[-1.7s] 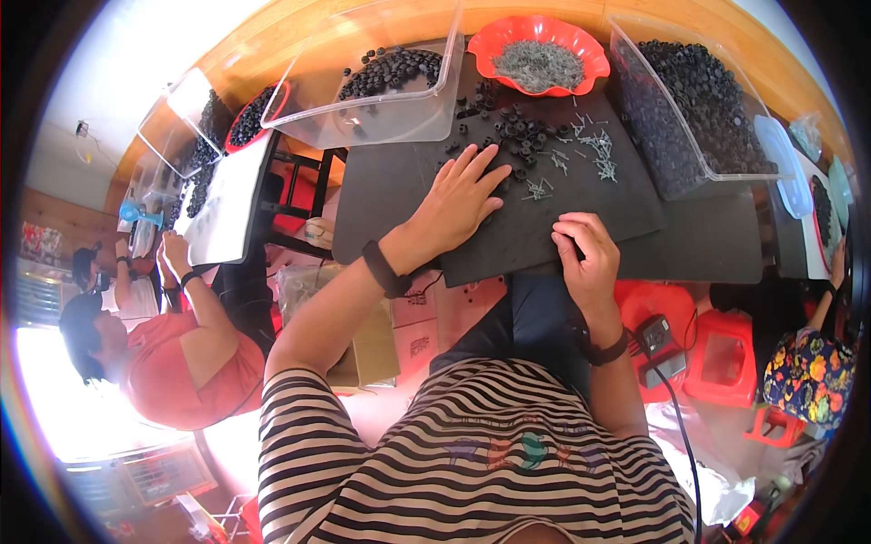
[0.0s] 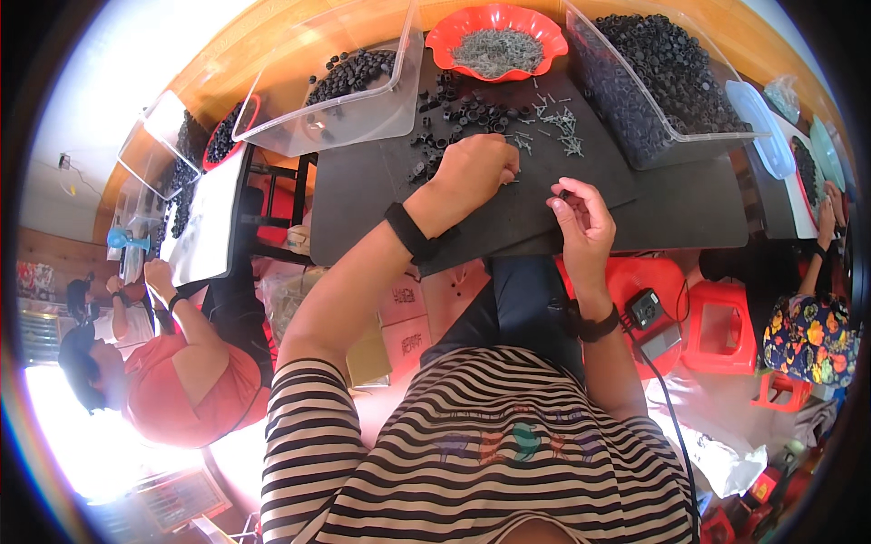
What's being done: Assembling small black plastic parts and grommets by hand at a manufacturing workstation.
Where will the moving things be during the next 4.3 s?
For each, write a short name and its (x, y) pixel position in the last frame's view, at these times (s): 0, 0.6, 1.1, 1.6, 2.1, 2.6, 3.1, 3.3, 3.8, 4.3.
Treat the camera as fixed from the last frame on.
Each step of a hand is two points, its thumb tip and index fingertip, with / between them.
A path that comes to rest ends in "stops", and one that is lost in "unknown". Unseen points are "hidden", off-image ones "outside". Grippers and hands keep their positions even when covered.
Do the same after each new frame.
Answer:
small black plastic insert: (563, 196) (555, 200) (549, 205) (547, 206) (544, 208) (545, 212) (535, 201) (532, 201) (524, 201) (517, 202)
small gray pin: hidden hidden (520, 202) (534, 203) (536, 204) hidden hidden hidden hidden (499, 201)
left hand: (505, 172)/(506, 165) (498, 158)/(504, 157) (513, 206)/(516, 203) (524, 209)/(531, 193) (531, 203)/(540, 191) (534, 208)/(543, 197) (526, 195)/(528, 184) (507, 178)/(506, 168) (454, 203)/(460, 192) (483, 202)/(486, 187)
right hand: (556, 199)/(558, 185) (549, 204)/(555, 195) (548, 210)/(554, 193) (546, 215)/(548, 199) (544, 215)/(548, 201) (544, 217)/(546, 204) (541, 206)/(544, 199) (544, 204)/(548, 198) (501, 196)/(501, 183) (517, 210)/(518, 195)

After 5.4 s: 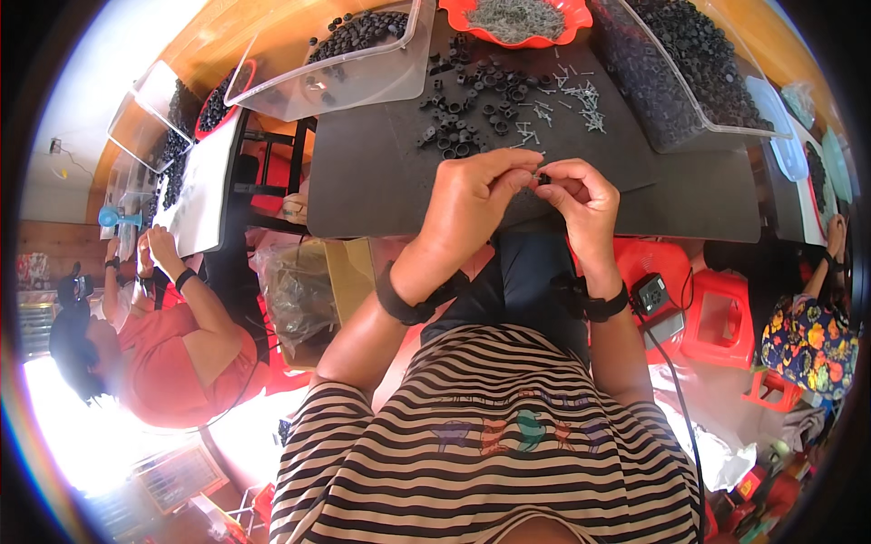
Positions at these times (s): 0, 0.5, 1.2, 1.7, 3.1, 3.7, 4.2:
black plastic ring cap: hidden hidden (475, 173) (523, 172) (531, 183) stops
left hand: (523, 175)/(532, 159) (525, 183)/(528, 173) (479, 187)/(477, 165) (510, 173)/(522, 160) (523, 192)/(528, 170) (523, 195)/(532, 175) (521, 196)/(526, 179)
right hand: (539, 188)/(545, 171) (537, 191)/(542, 179) (557, 183)/(564, 172) (544, 188)/(553, 175) (535, 194)/(544, 183) (534, 199)/(548, 185) (526, 205)/(536, 195)

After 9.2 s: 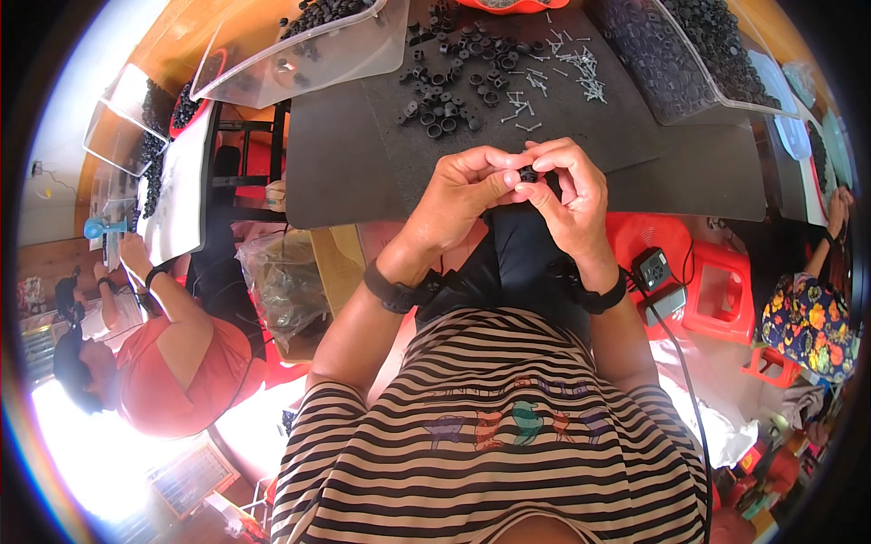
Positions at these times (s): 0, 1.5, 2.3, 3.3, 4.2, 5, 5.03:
left hand: (510, 172)/(525, 165) (507, 172)/(520, 163) (507, 177)/(523, 168) (510, 173)/(521, 162) (509, 165)/(508, 150) stops
right hand: (520, 182)/(539, 167) (508, 193)/(537, 173) (512, 187)/(539, 177) (513, 180)/(534, 161) (514, 183)/(519, 162) (511, 180)/(521, 155) (510, 180)/(521, 155)

